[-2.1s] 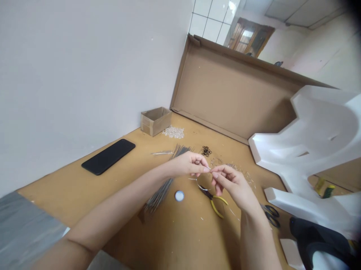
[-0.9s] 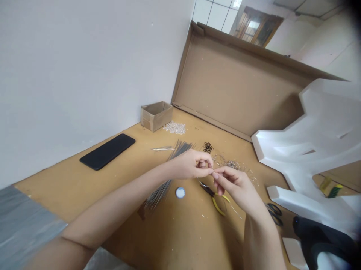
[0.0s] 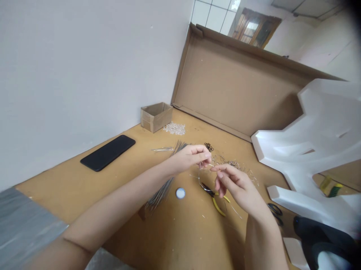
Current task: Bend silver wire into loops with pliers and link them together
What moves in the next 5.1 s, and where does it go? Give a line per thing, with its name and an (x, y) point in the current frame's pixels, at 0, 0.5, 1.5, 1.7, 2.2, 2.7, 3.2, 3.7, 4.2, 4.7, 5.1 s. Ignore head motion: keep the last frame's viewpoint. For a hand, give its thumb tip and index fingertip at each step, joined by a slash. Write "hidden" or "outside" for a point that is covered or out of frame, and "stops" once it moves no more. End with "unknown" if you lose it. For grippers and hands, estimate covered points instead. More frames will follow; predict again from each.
yellow-handled pliers: (214, 196) (214, 196) (214, 197) (225, 184) (224, 184) (220, 184) (221, 185) (222, 184) (235, 172) (227, 174) (225, 173)
looped silver wire: (206, 172) (205, 170) (204, 165) (204, 164) (202, 167) (197, 169) (197, 170) (197, 169) (201, 167) (200, 173) (209, 176)
left hand: (212, 155)/(210, 162) (210, 150)/(211, 159) (210, 152)/(212, 159) (209, 151)/(211, 159) (208, 156)/(208, 163) (207, 156)/(208, 163) (207, 156)/(207, 163) (208, 155)/(208, 162) (207, 150)/(208, 158) (207, 155)/(208, 161) (216, 161)/(217, 169)
right hand: (218, 172)/(211, 173) (215, 173)/(209, 174) (222, 201)/(216, 192) (222, 190)/(218, 184) (221, 189)/(219, 191) (217, 189)/(220, 196) (218, 188)/(224, 198) (219, 187)/(223, 196) (225, 176)/(222, 176) (219, 176)/(215, 175) (215, 175)/(214, 177)

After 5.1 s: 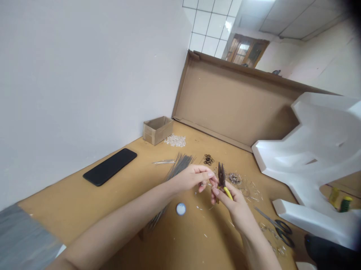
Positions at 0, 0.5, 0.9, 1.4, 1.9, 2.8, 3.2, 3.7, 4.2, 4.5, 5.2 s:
yellow-handled pliers: (223, 186) (237, 183) (237, 183) (237, 188) (233, 189) (232, 189) (229, 188) (238, 189) (241, 186) (244, 186) (240, 187)
looped silver wire: (208, 189) (215, 180) (210, 182) (212, 192) (214, 196) (214, 196) (212, 194) (209, 194) (212, 188) (212, 188) (218, 197)
left hand: (214, 173)/(216, 182) (215, 173)/(214, 172) (214, 178)/(211, 183) (218, 188)/(215, 194) (219, 194)/(217, 201) (219, 190)/(215, 188) (219, 186)/(214, 184) (217, 187)/(212, 187) (212, 186)/(220, 184) (211, 194)/(223, 185) (214, 205)/(222, 200)
right hand: (213, 188)/(212, 190) (226, 183)/(225, 184) (224, 183)/(224, 182) (227, 186)/(225, 190) (224, 187)/(222, 189) (220, 190)/(220, 190) (219, 189)/(219, 190) (224, 188)/(225, 185) (227, 187)/(227, 184) (230, 188)/(230, 182) (226, 189)/(228, 186)

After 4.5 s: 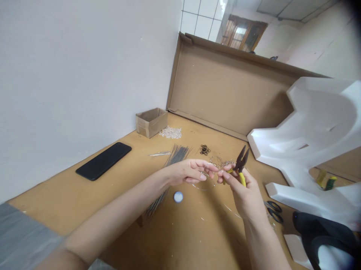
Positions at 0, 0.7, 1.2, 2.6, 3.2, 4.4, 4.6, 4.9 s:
yellow-handled pliers: (238, 171) (234, 172) (245, 181) (228, 175) (227, 175) (225, 178) (228, 177) (235, 191)
looped silver wire: (207, 175) (213, 183) (207, 173) (214, 180) (212, 179) (210, 183) (211, 184) (207, 174)
left hand: (206, 181)/(217, 172) (209, 190)/(217, 186) (205, 179)/(217, 169) (214, 181)/(218, 179) (213, 181)/(218, 178) (216, 178)/(213, 182) (214, 175)/(211, 182) (210, 167)/(207, 173)
right hand: (225, 174)/(225, 169) (221, 175)/(222, 172) (235, 182)/(232, 180) (223, 178)/(221, 178) (225, 179)/(220, 176) (224, 182)/(219, 180) (226, 179)/(223, 178) (234, 194)/(231, 190)

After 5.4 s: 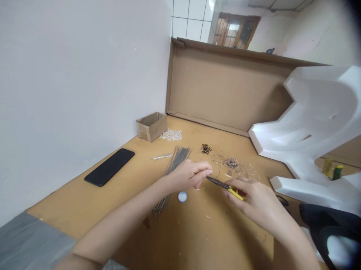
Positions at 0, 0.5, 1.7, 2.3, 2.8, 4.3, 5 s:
yellow-handled pliers: (228, 188) (225, 190) (222, 191) (221, 192) (220, 189) (223, 190) (225, 192)
looped silver wire: (212, 173) (211, 175) (209, 179) (208, 176) (208, 173) (209, 175) (212, 178)
right hand: (229, 191)/(224, 190) (225, 193)/(228, 202) (224, 194)/(234, 207) (224, 193)/(230, 204) (222, 191)/(223, 198) (226, 192)/(224, 194) (227, 197)/(233, 208)

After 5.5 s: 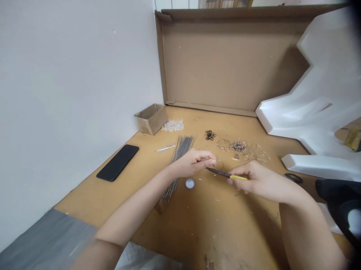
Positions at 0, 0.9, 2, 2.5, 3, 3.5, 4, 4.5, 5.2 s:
yellow-handled pliers: (229, 176) (235, 172) (235, 152) (232, 154) (225, 154) (226, 153) (235, 148) (232, 150) (225, 152)
looped silver wire: (215, 165) (213, 159) (224, 156) (221, 160) (206, 158) (204, 154) (210, 154) (211, 157) (207, 155)
left hand: (215, 162)/(213, 166) (212, 155)/(210, 160) (216, 159)/(225, 149) (219, 163)/(220, 151) (204, 143)/(204, 139) (200, 138)/(198, 135) (203, 142)/(203, 138) (208, 150)/(210, 148) (200, 146)/(203, 149)
right hand: (231, 180)/(240, 192) (237, 176)/(233, 177) (227, 154)/(226, 156) (223, 157)/(224, 159) (217, 158)/(216, 155) (218, 155)/(218, 155) (224, 151)/(225, 153) (222, 152)/(223, 155) (217, 154)/(216, 156)

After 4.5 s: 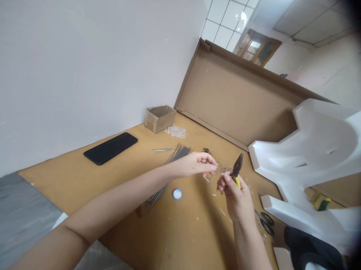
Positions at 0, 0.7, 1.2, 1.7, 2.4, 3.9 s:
left hand: (216, 169)/(217, 168) (208, 163)/(209, 167) (207, 164)/(214, 159) (208, 163)/(217, 158) (211, 159)/(213, 154) (212, 159)/(213, 159)
right hand: (226, 175)/(225, 178) (220, 175)/(218, 177) (222, 174)/(220, 174) (224, 173)/(222, 173) (222, 175)/(219, 175) (220, 176)/(218, 176)

